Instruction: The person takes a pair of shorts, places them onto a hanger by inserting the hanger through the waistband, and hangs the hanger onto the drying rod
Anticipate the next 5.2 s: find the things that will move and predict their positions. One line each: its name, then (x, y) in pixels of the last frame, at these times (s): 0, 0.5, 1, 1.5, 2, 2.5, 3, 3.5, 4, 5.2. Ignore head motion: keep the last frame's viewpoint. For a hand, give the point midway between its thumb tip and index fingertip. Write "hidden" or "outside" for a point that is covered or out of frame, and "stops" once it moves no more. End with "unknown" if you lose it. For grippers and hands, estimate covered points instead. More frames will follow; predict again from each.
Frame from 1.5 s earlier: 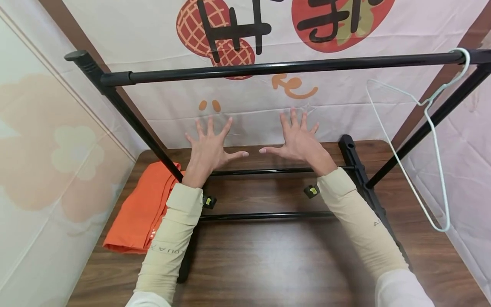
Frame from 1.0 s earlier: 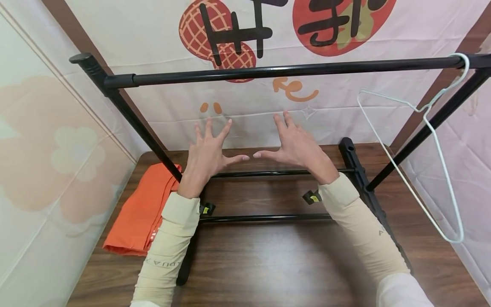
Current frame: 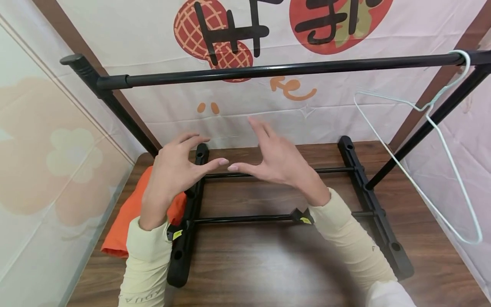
orange shorts: (134, 215) (134, 215) (134, 215) (134, 215) (134, 215) (154, 215) (150, 216) (151, 222) (176, 239) (266, 175)
left hand: (207, 151) (183, 171) (158, 189) (137, 189) (127, 190) (131, 200) (127, 199) (123, 204) (146, 219) (230, 165)
right hand: (229, 143) (200, 169) (180, 198) (162, 211) (155, 198) (155, 198) (145, 198) (140, 208) (165, 220) (260, 162)

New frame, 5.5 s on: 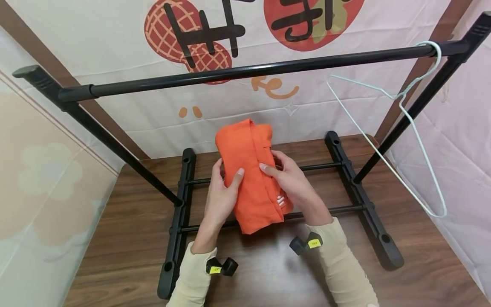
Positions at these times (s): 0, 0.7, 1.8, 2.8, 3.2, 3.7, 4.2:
orange shorts: (251, 175) (249, 185) (242, 179) (279, 174) (271, 167) (257, 179) (244, 180)
left hand: (222, 162) (234, 169) (219, 172) (212, 175) (214, 169) (240, 162) (219, 156)
right hand: (251, 158) (235, 166) (256, 155) (293, 138) (281, 133) (254, 139) (259, 145)

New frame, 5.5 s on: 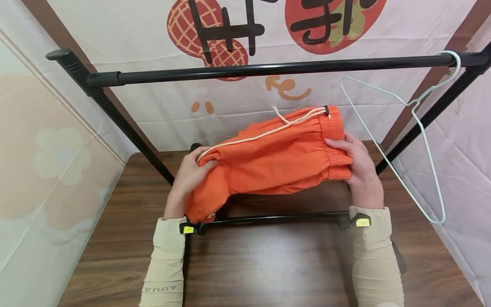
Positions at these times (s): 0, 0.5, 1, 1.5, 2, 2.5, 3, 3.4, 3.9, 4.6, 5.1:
orange shorts: (267, 160) (270, 165) (252, 168) (245, 176) (243, 169) (241, 164) (250, 170) (260, 157) (260, 176) (261, 193) (263, 191)
left hand: (207, 156) (222, 155) (259, 161) (237, 148) (230, 145) (218, 142) (190, 133) (163, 113) (182, 146) (207, 173) (215, 170)
right hand: (313, 132) (295, 135) (265, 138) (254, 148) (250, 151) (253, 158) (315, 124) (327, 101) (306, 134) (302, 170) (304, 169)

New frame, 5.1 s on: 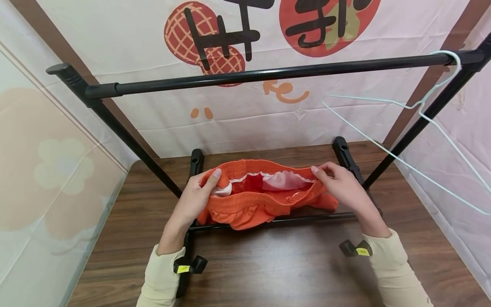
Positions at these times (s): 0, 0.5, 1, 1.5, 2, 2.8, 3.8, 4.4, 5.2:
light blue wire hanger: (419, 107) (419, 107) (419, 107) (403, 101) (392, 99) (386, 106) (355, 157) (307, 170) (304, 172)
right hand: (304, 171) (334, 153) (415, 107) (400, 95) (376, 93) (368, 106) (341, 160) (291, 169) (292, 175)

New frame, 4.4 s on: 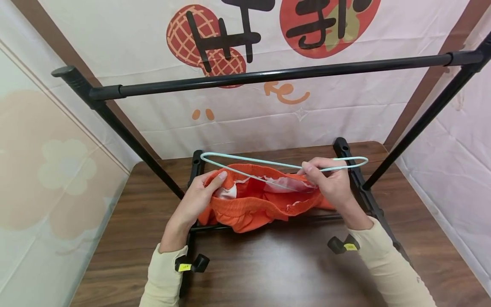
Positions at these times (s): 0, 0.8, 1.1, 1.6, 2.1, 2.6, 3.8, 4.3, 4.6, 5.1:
orange shorts: (262, 201) (264, 201) (265, 203) (272, 211) (275, 212) (262, 206) (262, 216) (291, 170) (291, 162) (277, 207)
light blue wire hanger: (308, 170) (306, 172) (298, 180) (283, 193) (293, 180) (251, 149) (282, 170) (288, 163) (291, 159) (297, 153)
left hand: (218, 176) (210, 182) (204, 181) (239, 196) (230, 200) (180, 187) (180, 175) (200, 205) (180, 188) (152, 176)
right hand: (293, 169) (294, 175) (292, 186) (278, 200) (287, 180) (337, 188) (310, 212) unknown

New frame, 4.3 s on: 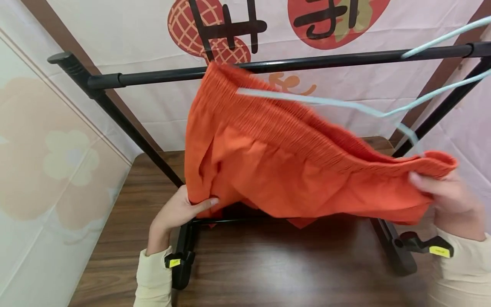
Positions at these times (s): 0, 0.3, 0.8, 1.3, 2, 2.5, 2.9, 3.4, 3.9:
orange shorts: (295, 166) (295, 158) (280, 204) (276, 203) (294, 173) (344, 155) (365, 158) (377, 153) (372, 164)
light blue wire hanger: (293, 159) (296, 155) (302, 149) (290, 147) (339, 116) (410, 85) (435, 79) (448, 82) (433, 101)
left hand: (201, 200) (181, 183) (152, 169) (159, 149) (156, 157) stops

